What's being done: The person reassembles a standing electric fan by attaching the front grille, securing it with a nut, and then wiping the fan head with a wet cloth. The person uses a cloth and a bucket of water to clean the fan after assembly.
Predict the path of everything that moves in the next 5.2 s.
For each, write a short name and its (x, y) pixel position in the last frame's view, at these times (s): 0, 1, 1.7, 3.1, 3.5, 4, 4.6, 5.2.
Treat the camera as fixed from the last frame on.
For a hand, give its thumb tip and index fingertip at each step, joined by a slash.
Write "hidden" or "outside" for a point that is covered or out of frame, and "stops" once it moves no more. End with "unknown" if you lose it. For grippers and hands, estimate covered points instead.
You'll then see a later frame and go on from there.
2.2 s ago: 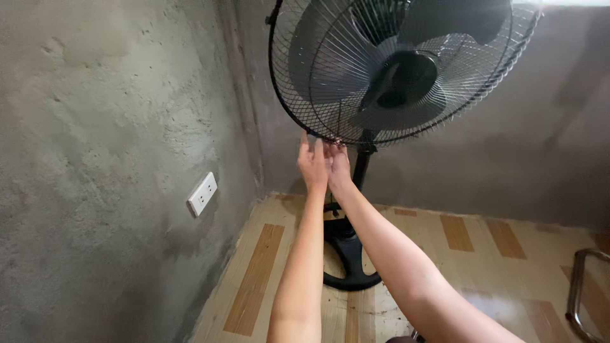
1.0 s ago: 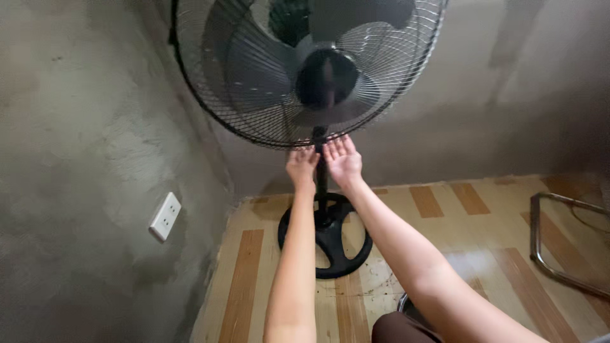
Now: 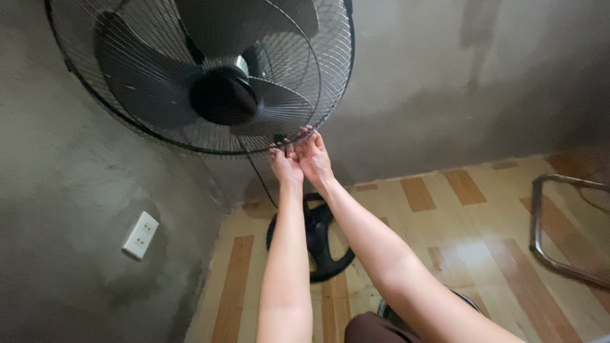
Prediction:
black standing electric fan: (228, 103) (230, 109) (236, 109) (241, 106) (238, 107) (235, 105) stops
left hand: (279, 146)/(275, 143) (283, 146)/(280, 146) (275, 152)/(278, 148) (290, 150)/(293, 145) (279, 144)/(289, 135) (280, 136)/(287, 142) (281, 137)/(289, 142) (280, 157)/(283, 148)
right hand: (314, 135)/(309, 130) (310, 133)/(309, 131) (323, 130)/(311, 137) (329, 119)/(318, 131) (325, 117)/(313, 137) (323, 117)/(310, 135) (323, 118)/(311, 135) (311, 137)/(307, 135)

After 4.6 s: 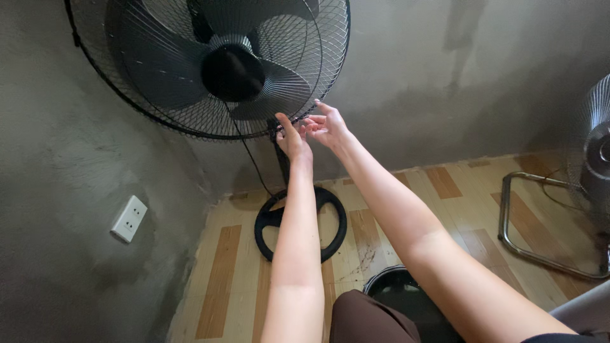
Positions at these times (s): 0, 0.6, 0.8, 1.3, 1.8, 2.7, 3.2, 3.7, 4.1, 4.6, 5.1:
black standing electric fan: (236, 83) (233, 84) (233, 91) (236, 85) (240, 76) (229, 75) (221, 74) (218, 72) (230, 76) (224, 81) (221, 80)
left hand: (279, 117)/(285, 124) (276, 137)/(278, 129) (279, 133)/(278, 131) (285, 125)/(281, 122) (315, 91)/(315, 107) outside outside outside outside (112, 8)/outside (68, 48)/(58, 36)
right hand: (319, 101)/(306, 117) (307, 118)/(303, 116) (306, 119)/(303, 121) (309, 116)/(305, 116) (369, 44)/(367, 28) outside/(333, 0) outside/(332, 0) outside outside (241, 2)/outside (82, 2)/outside

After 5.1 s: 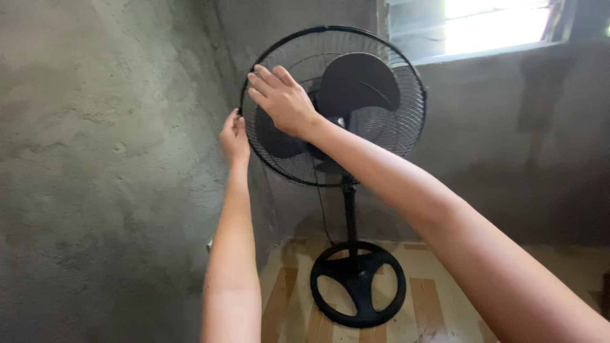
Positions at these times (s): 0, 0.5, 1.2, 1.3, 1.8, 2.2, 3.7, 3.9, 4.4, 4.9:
black standing electric fan: (330, 149) (344, 154) (331, 151) (331, 151) (335, 145) (340, 145) (333, 154) (340, 148) (346, 145) (359, 144)
left hand: (242, 118)/(237, 110) (248, 127)/(244, 122) (288, 197)/(284, 192) (299, 195)/(296, 190) (311, 188)/(311, 184) (314, 190)/(313, 185) (352, 187)/(349, 185) (348, 189)/(349, 190) (293, 183)/(292, 178) (302, 180)/(302, 177)
right hand: (272, 103)/(253, 88) (253, 128)/(244, 113) (388, 191)/(400, 181) (387, 187)/(393, 177) (381, 183)/(385, 174) (387, 182)/(386, 177) (391, 181)/(381, 178) (394, 180)/(381, 177) (335, 191)/(337, 183) (326, 186)/(325, 182)

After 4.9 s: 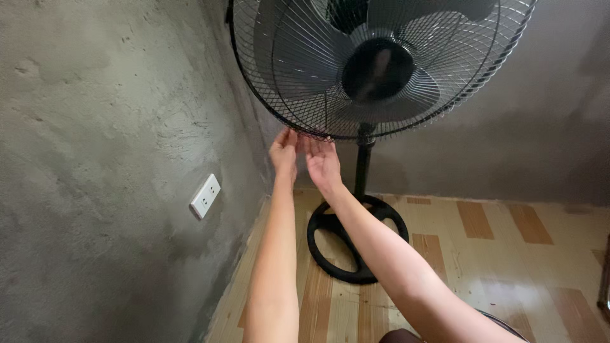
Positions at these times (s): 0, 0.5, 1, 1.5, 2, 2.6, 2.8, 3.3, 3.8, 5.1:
black standing electric fan: (376, 81) (383, 81) (389, 81) (386, 75) (375, 79) (363, 70) (363, 64) (363, 64) (360, 101) (344, 60)
left hand: (293, 129)/(293, 125) (295, 131)/(302, 135) (298, 137)/(304, 131) (278, 122)/(281, 115) (262, 110)/(261, 108) (213, 25)/(207, 10) (212, 31)/(207, 18) (214, 38)/(213, 31) (209, 68)/(217, 65) (253, 73)/(238, 107)
right hand: (324, 139)/(324, 134) (321, 141)/(317, 134) (325, 140)/(319, 133) (327, 141)/(329, 132) (290, 143)/(281, 148) outside (213, 1)/outside (203, 1)/outside (251, 48)/(222, 11) (503, 40)/(450, 69)

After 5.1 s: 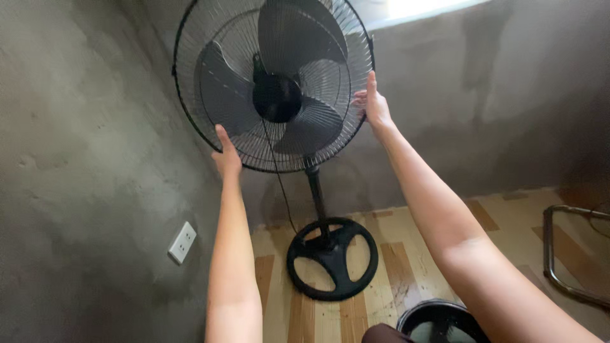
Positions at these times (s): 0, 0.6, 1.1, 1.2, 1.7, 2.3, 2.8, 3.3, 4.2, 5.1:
black standing electric fan: (279, 107) (277, 100) (284, 117) (280, 114) (289, 115) (284, 120) (287, 114) (283, 102) (288, 114) (287, 118)
left hand: (220, 127)/(214, 153) (215, 120)/(213, 149) (218, 165)/(217, 162) (236, 179)/(230, 174) (315, 169)/(294, 163) (298, 157)/(311, 157) (303, 160)/(315, 159) (301, 161)/(312, 164) (305, 170)/(299, 163) (299, 179)/(290, 173)
right hand: (373, 76)/(355, 96) (369, 71)/(350, 98) (376, 101)/(355, 103) (370, 116)/(351, 113) (341, 152)/(333, 156) (344, 154)/(321, 156) (349, 153)/(326, 162) (347, 144)/(325, 159) (340, 147)/(317, 158) (325, 176)/(305, 154)

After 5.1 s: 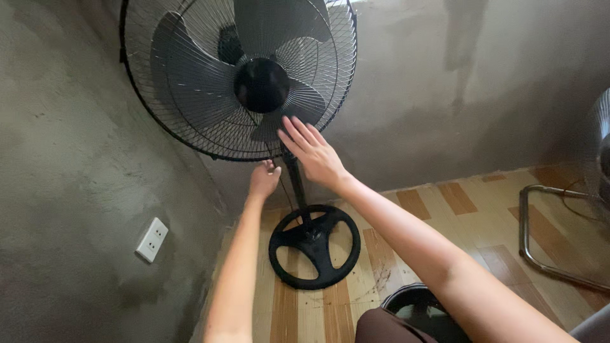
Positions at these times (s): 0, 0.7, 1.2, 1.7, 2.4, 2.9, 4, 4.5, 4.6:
black standing electric fan: (263, 95) (260, 94) (249, 90) (249, 90) (249, 90) (249, 90) (249, 90) hidden hidden
left hand: (280, 166)/(269, 158) (234, 140)/(221, 158) (235, 148)/(219, 155) (250, 195)/(252, 196) (270, 268)/(268, 258) (372, 342)/(377, 338) outside outside outside
right hand: (306, 159)/(281, 131) (338, 109)/(341, 102) (343, 117)/(336, 116) (350, 141)/(359, 154) (331, 243)/(340, 226) (387, 302)/(380, 289) outside outside outside

